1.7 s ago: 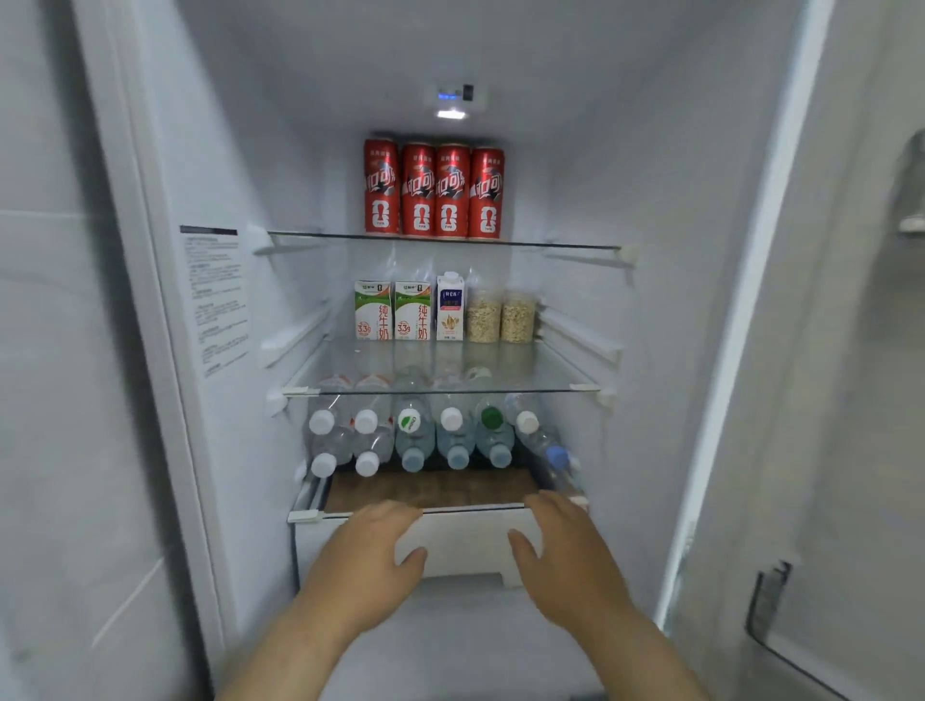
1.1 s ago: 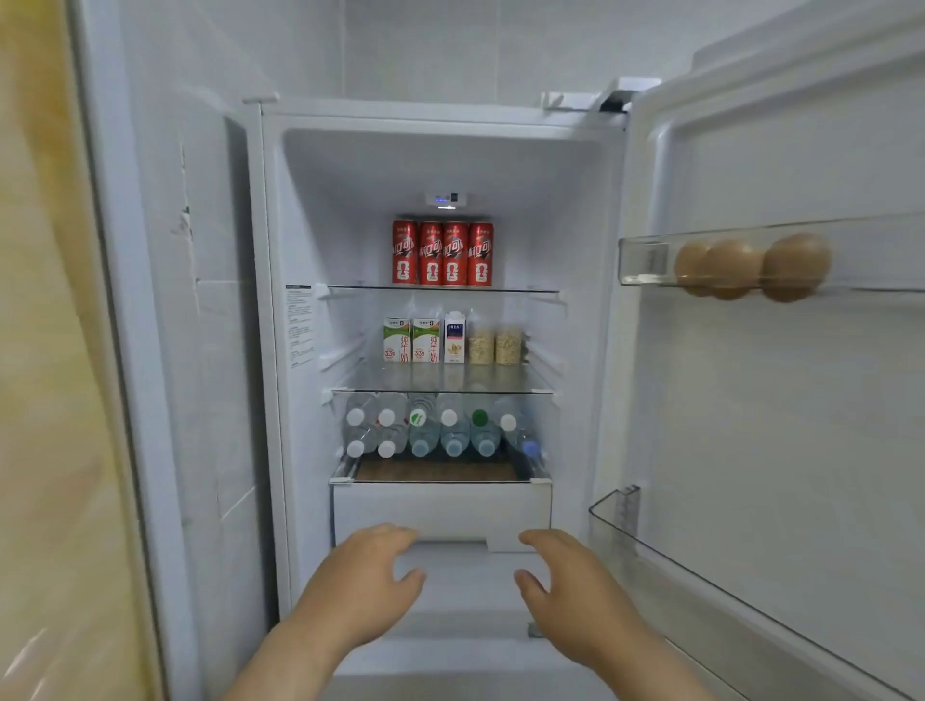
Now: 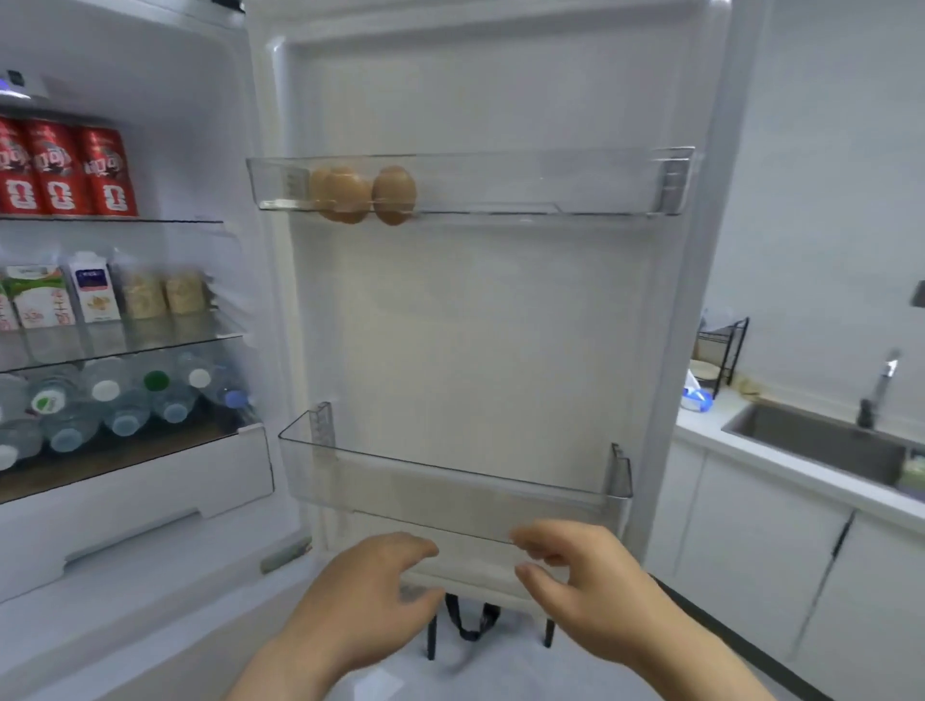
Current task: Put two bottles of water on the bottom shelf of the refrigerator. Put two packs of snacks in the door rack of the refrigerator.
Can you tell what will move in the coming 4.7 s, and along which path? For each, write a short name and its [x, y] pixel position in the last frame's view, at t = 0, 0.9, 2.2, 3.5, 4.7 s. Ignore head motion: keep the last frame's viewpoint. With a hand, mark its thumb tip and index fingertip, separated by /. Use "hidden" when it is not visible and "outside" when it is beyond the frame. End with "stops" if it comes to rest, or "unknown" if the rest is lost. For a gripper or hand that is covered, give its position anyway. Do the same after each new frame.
left hand: [445, 573]/[445, 523] outside unknown
right hand: [518, 561]/[504, 536] outside unknown

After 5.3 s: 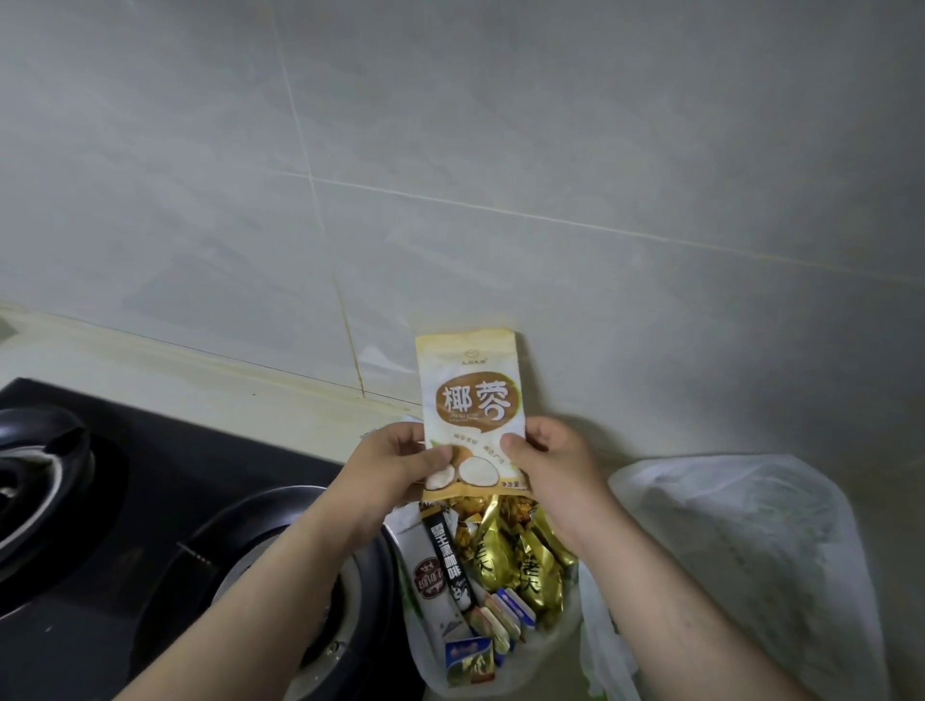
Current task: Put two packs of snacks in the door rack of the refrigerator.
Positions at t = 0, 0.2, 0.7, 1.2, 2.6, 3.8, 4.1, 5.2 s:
yellow and white shredded coconut pouch: [471, 415] [414, 428] [321, 433] [298, 433] [238, 445] hidden hidden hidden
white milk powder sachet: [442, 447] [439, 447] [430, 446] [427, 445] [365, 431] hidden hidden hidden
left hand: [447, 456]/[449, 452] [388, 476]/[390, 464] [304, 475]/[306, 462] [279, 476]/[282, 464] [196, 508]/[206, 486] unknown
right hand: [503, 439]/[494, 432] [468, 447]/[461, 452] [460, 447]/[463, 432] [426, 456]/[437, 439] [375, 465]/[355, 449] unknown

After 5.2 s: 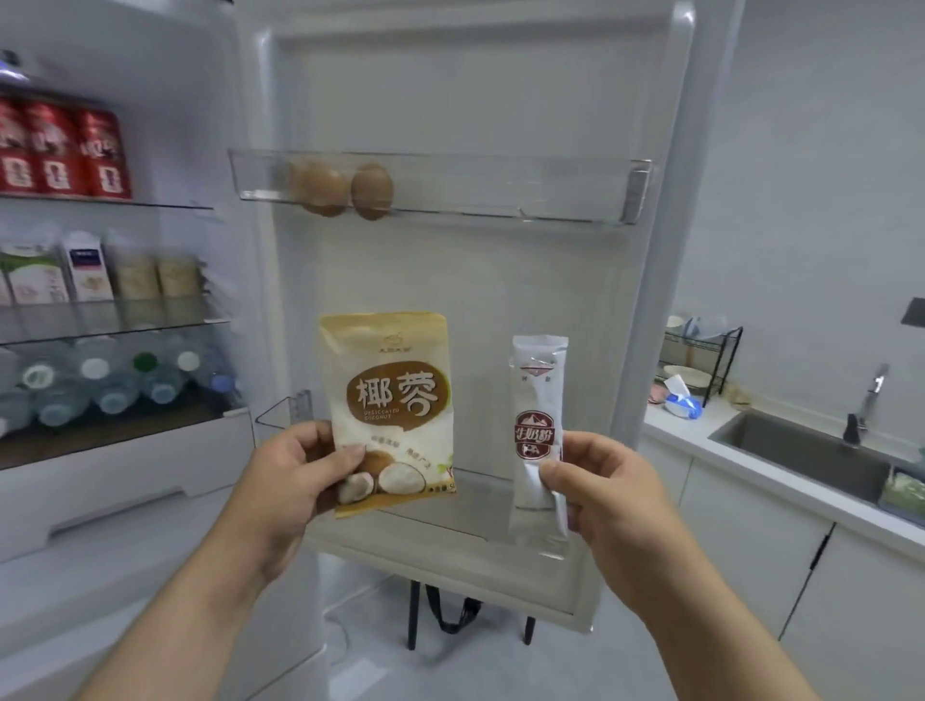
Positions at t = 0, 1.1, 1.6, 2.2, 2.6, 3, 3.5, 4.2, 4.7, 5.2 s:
yellow and white shredded coconut pouch: [392, 409] [342, 365] [339, 410] [329, 419] [330, 419] [328, 417] [311, 407] [311, 407] [311, 407] hidden
white milk powder sachet: [538, 438] [426, 372] [378, 388] [379, 401] [380, 424] [374, 423] [368, 421] [368, 421] [368, 421] hidden
left hand: [361, 449]/[365, 438] [304, 386]/[310, 380] [290, 419]/[298, 410] [318, 389]/[316, 387] [312, 367]/[303, 374] [321, 374]/[313, 339] [300, 372]/[307, 358] [319, 427]/[298, 452] [387, 477]/[409, 459] [757, 700]/[784, 631]
right hand: [536, 475]/[527, 445] [429, 400]/[425, 389] [389, 418]/[379, 404] [389, 433]/[383, 419] [389, 456]/[380, 435] [374, 447]/[381, 437] [388, 424]/[397, 425] [395, 446]/[430, 480] [546, 542]/[542, 503] outside

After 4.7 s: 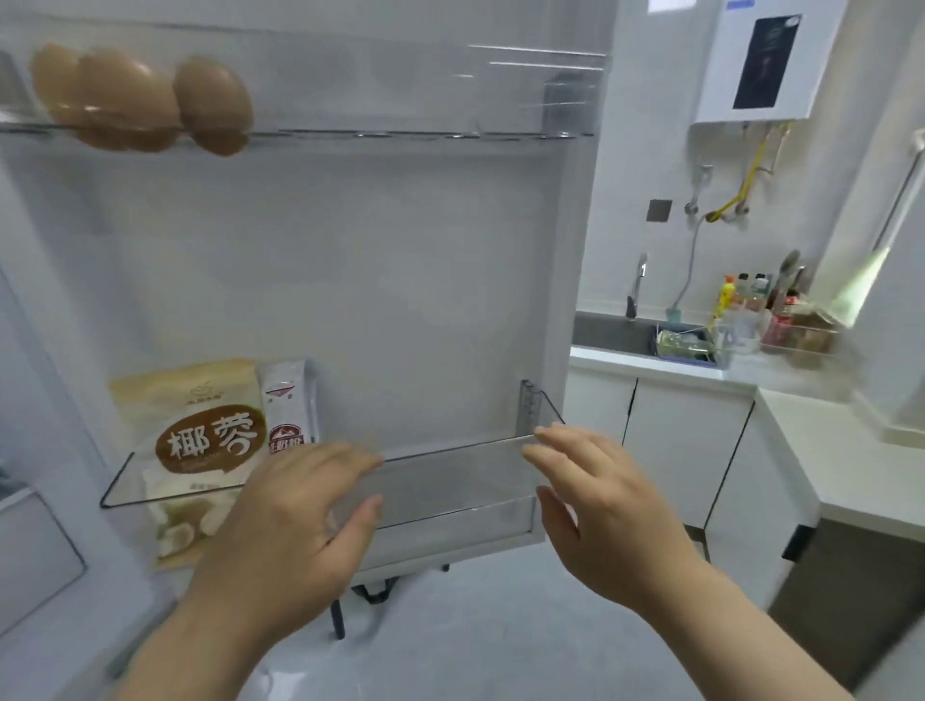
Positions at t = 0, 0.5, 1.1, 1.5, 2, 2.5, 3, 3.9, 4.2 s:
left hand: [376, 501]/[380, 466] [777, 537]/[764, 476] outside outside outside unknown
right hand: [551, 488]/[532, 453] outside outside outside unknown

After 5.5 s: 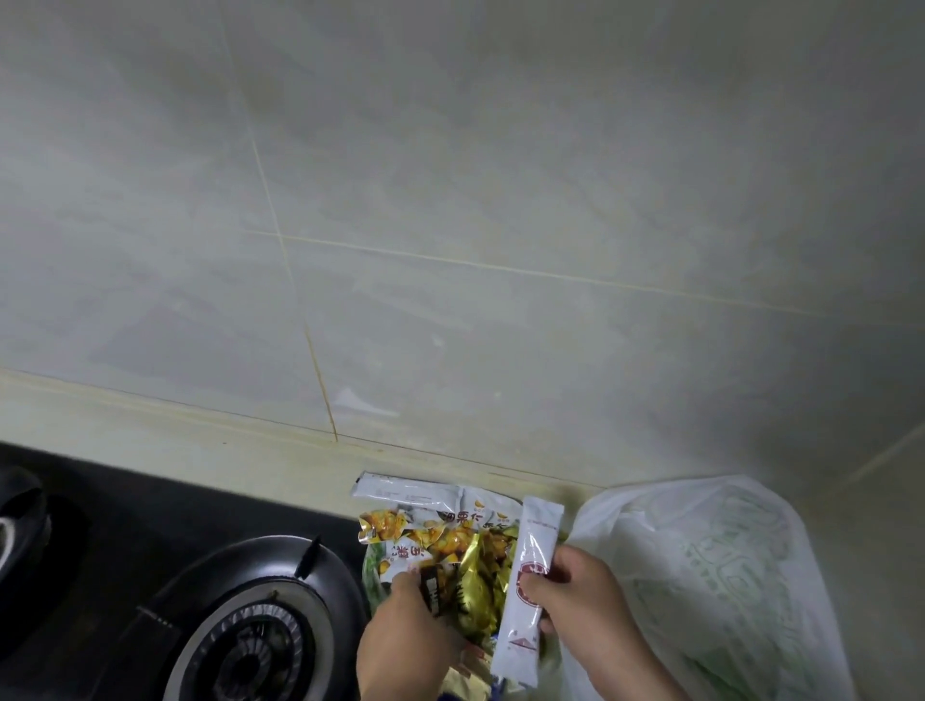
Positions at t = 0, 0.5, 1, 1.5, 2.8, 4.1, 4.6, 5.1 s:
white milk powder sachet: [529, 588] [502, 505] [439, 484] [402, 493] [497, 584] hidden hidden hidden
black coffee stick with orange ends: [431, 591] [356, 548] [317, 559] [310, 556] [232, 638] hidden hidden hidden
left hand: [449, 608]/[426, 589] [367, 543]/[368, 541] [328, 542]/[324, 540] [319, 542]/[319, 537] [236, 636]/[236, 647] unknown
right hand: [526, 580]/[521, 575] [493, 492]/[493, 505] [446, 480]/[444, 489] [423, 496]/[426, 497] [481, 574]/[475, 573] unknown

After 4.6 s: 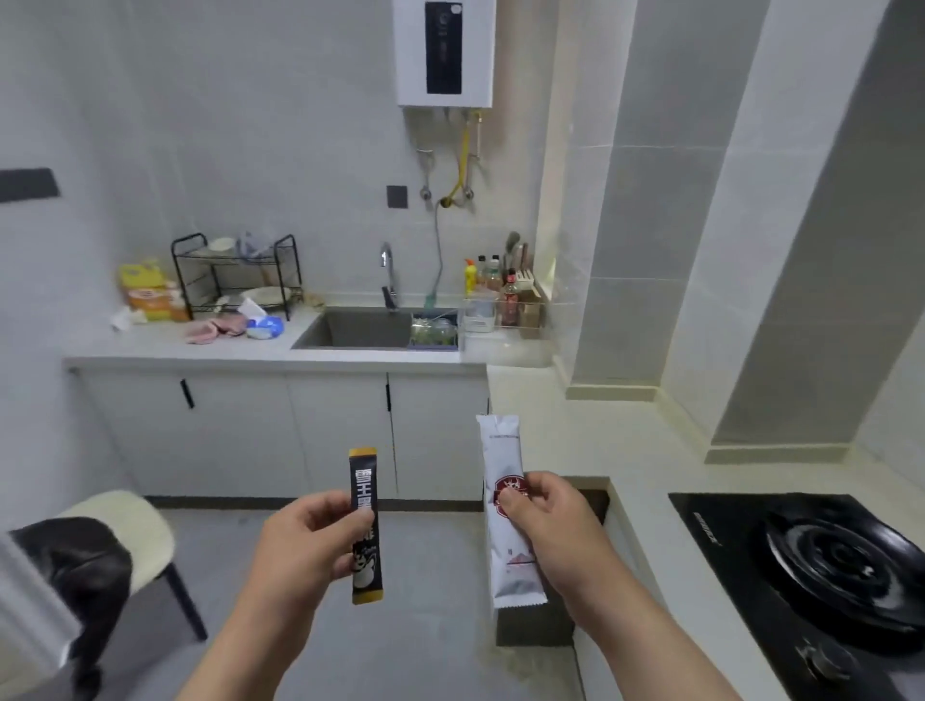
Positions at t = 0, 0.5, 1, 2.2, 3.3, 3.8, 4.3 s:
white milk powder sachet: [509, 509] [430, 509] [82, 660] hidden outside outside outside
black coffee stick with orange ends: [364, 523] [204, 619] outside hidden hidden outside outside
left hand: [370, 518]/[376, 511] [215, 600]/[222, 587] outside unknown
right hand: [501, 488]/[499, 491] [412, 495]/[409, 493] [57, 648]/[74, 633] outside outside outside outside

